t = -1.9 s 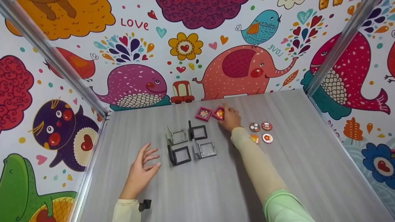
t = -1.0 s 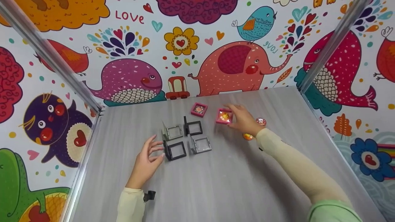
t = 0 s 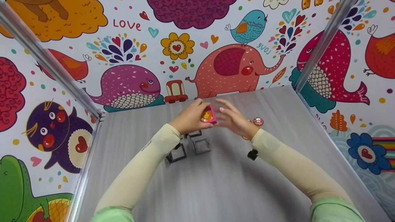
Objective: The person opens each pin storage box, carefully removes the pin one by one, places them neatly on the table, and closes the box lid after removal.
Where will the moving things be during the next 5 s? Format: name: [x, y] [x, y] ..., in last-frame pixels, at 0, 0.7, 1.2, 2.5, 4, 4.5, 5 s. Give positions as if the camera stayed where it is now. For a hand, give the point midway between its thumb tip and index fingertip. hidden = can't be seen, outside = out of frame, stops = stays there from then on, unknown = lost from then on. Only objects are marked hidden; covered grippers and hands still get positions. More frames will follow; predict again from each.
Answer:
pink pin box: [209, 115] [211, 117] [212, 119] [209, 115] [213, 125] stops
pink pin box: [196, 110] [196, 110] [196, 110] [196, 110] hidden [204, 110] [201, 105]
round orange pin: [207, 115] [207, 117] [208, 119] [211, 114] [232, 125] [232, 125] [232, 121]
left hand: [213, 120] [213, 121] [214, 123] [202, 109] unknown
right hand: [214, 109] [209, 114] [209, 117] [212, 114] [230, 129] [229, 129] [227, 122]

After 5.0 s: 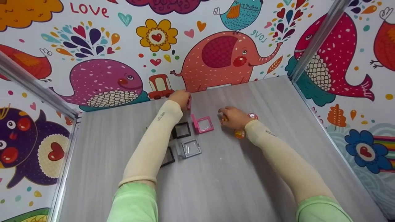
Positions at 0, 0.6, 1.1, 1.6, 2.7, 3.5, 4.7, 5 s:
pink pin box: [189, 102] [203, 90] [207, 98] [211, 103] [215, 139] [213, 143] stops
round dark patterned pin: hidden [201, 89] [205, 98] hidden [232, 117] [228, 136] [228, 139] [228, 139]
left hand: [188, 108] [204, 96] [211, 105] [214, 102] [210, 136] [208, 142] [156, 168] [162, 166]
right hand: [218, 120] [202, 92] [206, 98] [212, 100] [230, 122] [229, 139] [200, 155] [200, 156]

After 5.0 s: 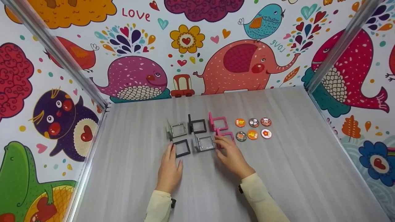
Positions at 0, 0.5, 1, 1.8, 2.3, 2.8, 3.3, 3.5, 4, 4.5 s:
left hand: [179, 155] [191, 158] [191, 158] [195, 150] [206, 149] [213, 149] stops
right hand: [214, 149] [216, 150] [222, 148] [223, 152] [223, 153] [223, 152] [223, 148] [217, 136] [209, 128] [220, 128]

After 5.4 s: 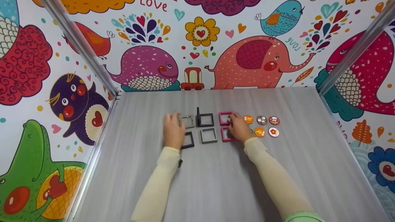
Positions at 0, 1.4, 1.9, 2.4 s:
left hand: [184, 121] [192, 124] [193, 127] [195, 126]
right hand: [228, 124] [227, 125] [223, 122] [199, 123]

